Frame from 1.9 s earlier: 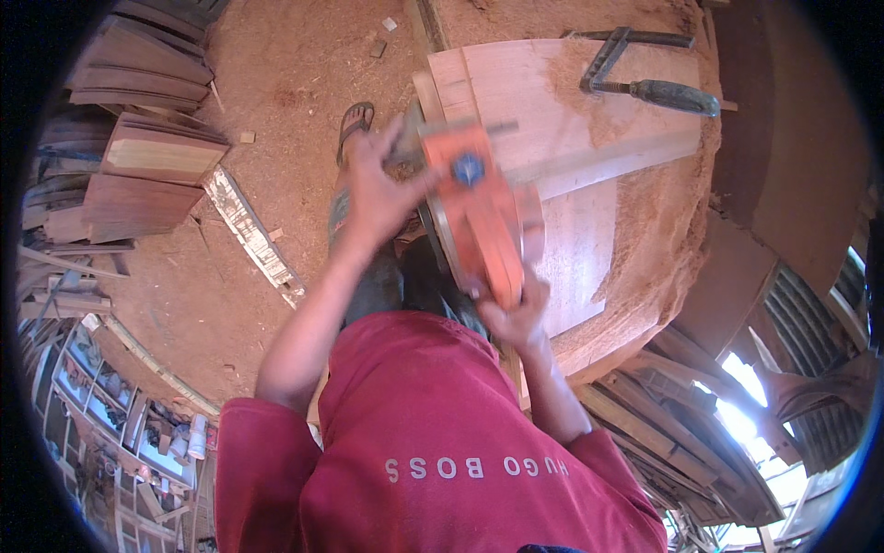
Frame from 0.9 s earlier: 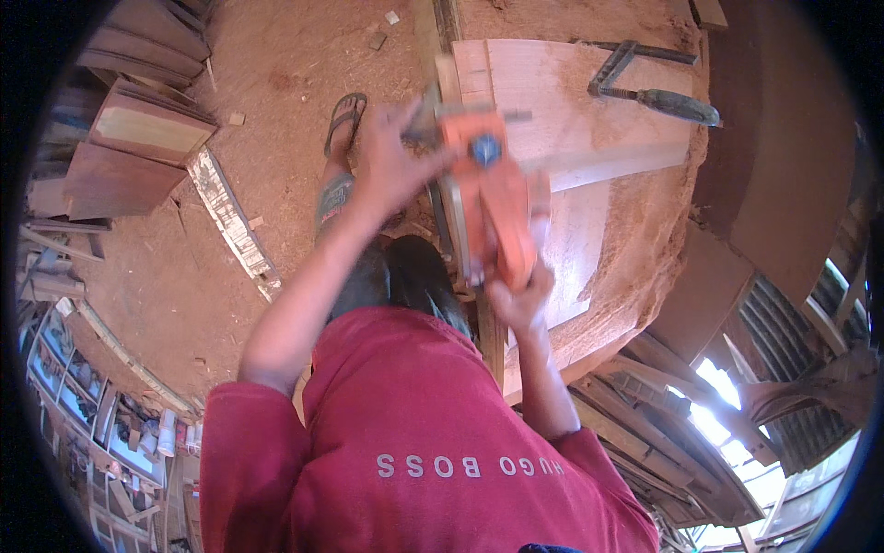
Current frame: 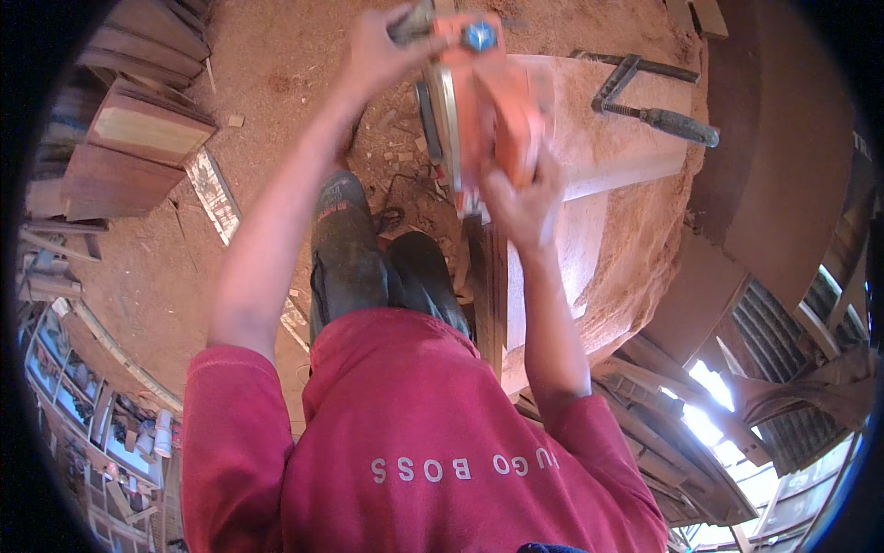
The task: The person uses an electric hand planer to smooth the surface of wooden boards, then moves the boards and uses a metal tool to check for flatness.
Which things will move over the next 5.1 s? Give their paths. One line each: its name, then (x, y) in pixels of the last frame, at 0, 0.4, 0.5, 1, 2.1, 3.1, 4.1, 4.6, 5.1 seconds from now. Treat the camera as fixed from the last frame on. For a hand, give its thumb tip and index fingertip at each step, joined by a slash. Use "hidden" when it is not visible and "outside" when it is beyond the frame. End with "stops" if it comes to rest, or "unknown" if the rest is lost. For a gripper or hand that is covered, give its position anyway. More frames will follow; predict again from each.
orange electric hand planer: (486, 111) (495, 251) (494, 227) (482, 60) (484, 73) (484, 99) (494, 156) (496, 136) (498, 240)
left hand: (454, 48)/(425, 15) (471, 217)/(434, 160) (469, 187)/(430, 132) outside outside (443, 27)/(420, 9) (458, 105)/(414, 60) (458, 80)/(438, 33) (470, 207)/(432, 144)
right hand: (484, 161)/(501, 134) (496, 319)/(503, 301) (496, 300)/(502, 280) (483, 91)/(489, 75) (482, 114)/(493, 100) (486, 150)/(495, 134) (492, 233)/(501, 214) (501, 194)/(510, 176) (494, 306)/(503, 290)

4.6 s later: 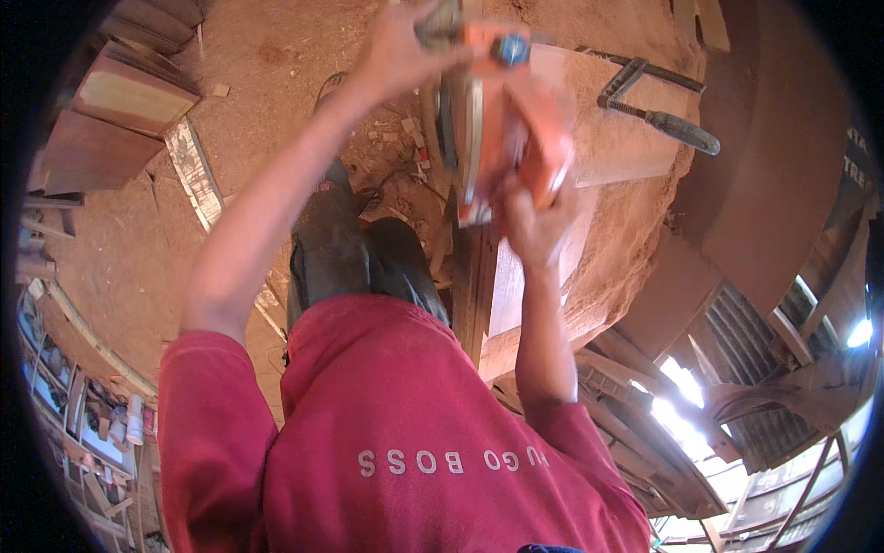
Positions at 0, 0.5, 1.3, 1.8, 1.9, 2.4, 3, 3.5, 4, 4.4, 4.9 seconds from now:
orange electric hand planer: (508, 122) (494, 226) (433, 139) (446, 267) (453, 271) (490, 246) (497, 161) (500, 60) (499, 181) (505, 83) (494, 179)
left hand: (476, 60)/(459, 11) (470, 191)/(435, 123) (371, 74)/(341, 25) (406, 226)/(371, 171) (418, 238)/(383, 182) (467, 212)/(435, 150) (475, 119)/(429, 59) (472, 2)/outside (475, 137)/(435, 72) (476, 27)/outside (472, 140)/(435, 71)
right hand: (508, 180)/(517, 163) (484, 293)/(494, 277) (431, 219)/(457, 189) (441, 340)/(457, 314) (450, 344)/(463, 321) (480, 316)/(494, 303) (484, 244)/(498, 227) (496, 123)/(514, 105) (485, 265)/(498, 250) (498, 153)/(513, 135) (489, 266)/(498, 245)

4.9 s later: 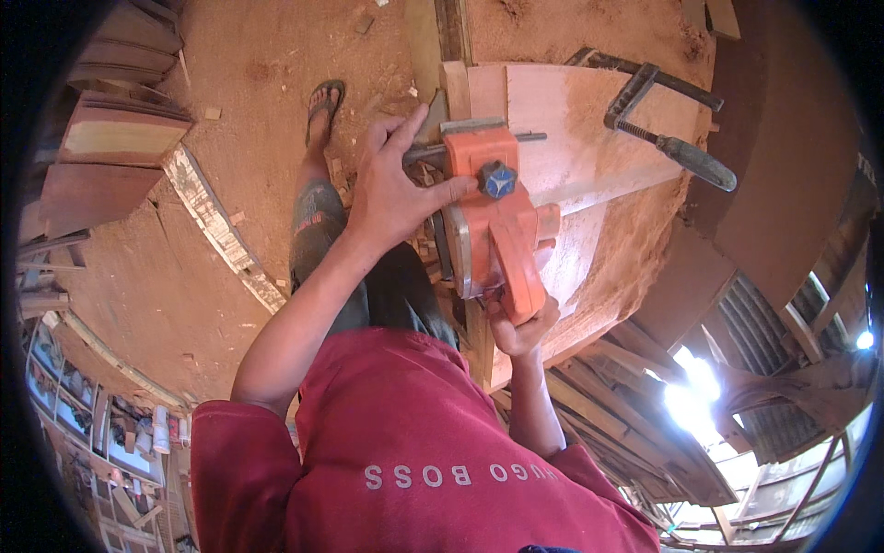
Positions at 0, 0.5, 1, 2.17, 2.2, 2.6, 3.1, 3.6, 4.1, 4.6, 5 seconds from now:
orange electric hand planer: (495, 224) (504, 100) (506, 224) (413, 230) (419, 230) (526, 311) (532, 354) (558, 329) (558, 329) (580, 366) (578, 357)
metal F-clamp with gray handle: (638, 102) (638, 102) (638, 102) (638, 102) (638, 102) (638, 102) (638, 102) (638, 102) (638, 102) (638, 102) (657, 101)
left hand: (469, 186)/(423, 109) (456, 6)/outside (470, 191)/(425, 109) (323, 240)/(272, 193) (332, 243)/(279, 193) (533, 371)/(523, 302) (441, 308)/(433, 280) (278, 251)/(257, 243) (318, 238)/(298, 232) (203, 188)/(197, 198) (129, 147)/(134, 165)
right hand: (493, 308)/(501, 285) (508, 166)/(520, 143) (496, 305)/(503, 283) (408, 337)/(407, 314) (416, 340)/(416, 318) (547, 417)/(556, 379) (558, 397)/(553, 394) (578, 360)/(576, 357) (579, 371)/(574, 362) (616, 377)/(616, 376) (722, 145)/(710, 147)

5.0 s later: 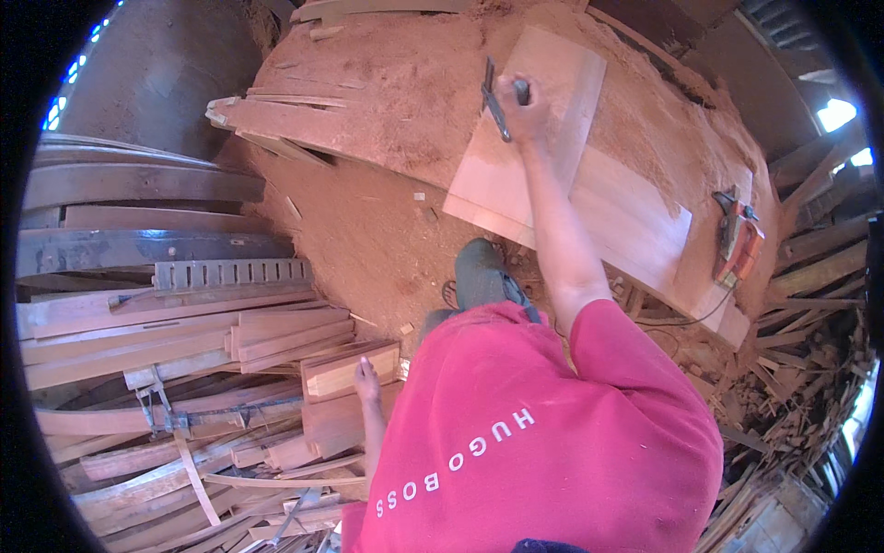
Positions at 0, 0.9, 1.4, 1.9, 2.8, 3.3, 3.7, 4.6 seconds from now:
metal F-clamp with gray handle: (500, 100) (492, 107) (488, 103) (503, 115) (372, 101) (365, 118) (364, 107) (361, 116)
wooden board with beveled edges: (528, 138) (528, 138) (528, 138) (528, 138) (539, 146) (531, 121) (519, 48) (471, 52)
left hand: (362, 358)/(372, 365) (399, 137)/(388, 133) (492, 94)/(490, 92) (508, 97)/(492, 99) (354, 60)/(349, 66) (356, 91)/(356, 95) (389, 86)/(396, 95) outside
right hand: (504, 82)/(517, 81) (492, 81)/(496, 94) (502, 84)/(506, 96) (502, 106)/(523, 114) (506, 241)/(493, 240) (499, 169)/(498, 173) (450, 42)/(463, 60) (402, 59)/(418, 75)

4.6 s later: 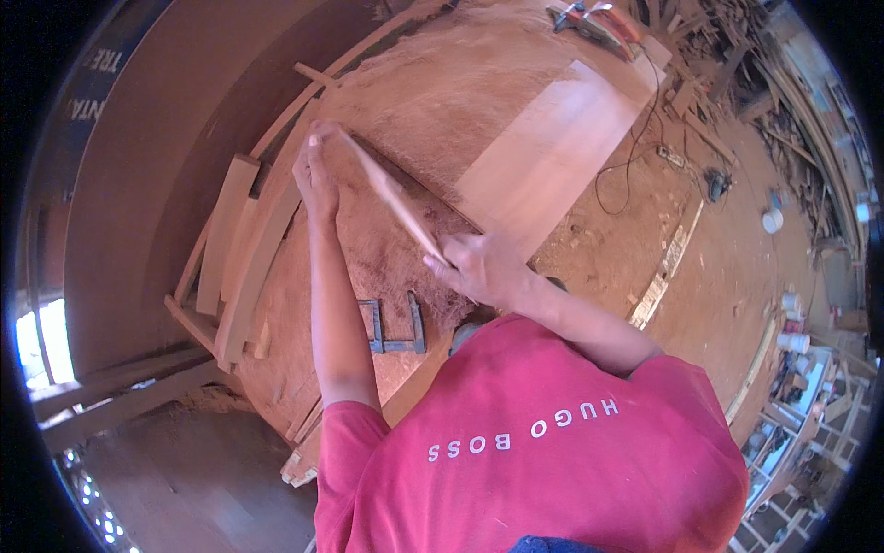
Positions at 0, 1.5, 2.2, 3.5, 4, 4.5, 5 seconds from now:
wooden board with beveled edges: (391, 196) (623, 170) (569, 154) (564, 159) (572, 151) stops
left hand: (314, 138)/(332, 133) (573, 113)/(568, 150) (546, 117)/(532, 123) (512, 261)/(515, 265) (511, 258)/(517, 266) (499, 265)/(494, 265) (505, 262)/(501, 263)
right hand: (429, 264)/(448, 253) (664, 177)/(658, 176) (632, 160)/(629, 167) (637, 122)/(632, 125) (630, 116)/(627, 119) stops

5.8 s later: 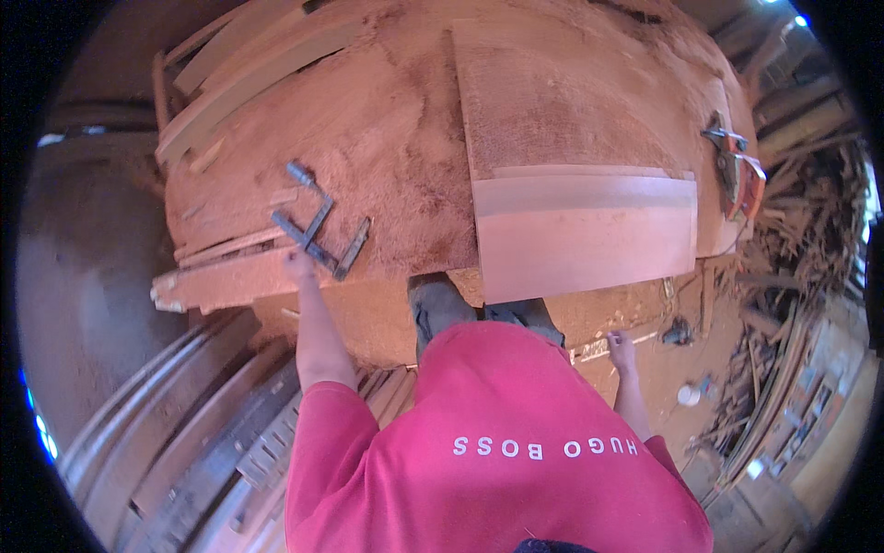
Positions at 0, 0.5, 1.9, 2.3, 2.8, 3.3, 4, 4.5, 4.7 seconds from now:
metal F-clamp with gray handle: (318, 228) (319, 225) (460, 207) (458, 192) (462, 196) (502, 207) (514, 208) stops
left hand: (297, 243)/(301, 252) (283, 211)/(284, 221) (450, 174)/(440, 175) (451, 156)/(442, 160) (452, 163)/(443, 169) (498, 170)/(491, 174) (516, 170)/(505, 170) stops
right hand: (609, 333)/(613, 332) (582, 341)/(586, 342) (495, 211)/(507, 205) (486, 199)/(499, 191) (496, 207)/(511, 198) (534, 223)/(557, 206) (549, 219)/(574, 208) (548, 227)/(571, 212) (557, 219)/(579, 204)

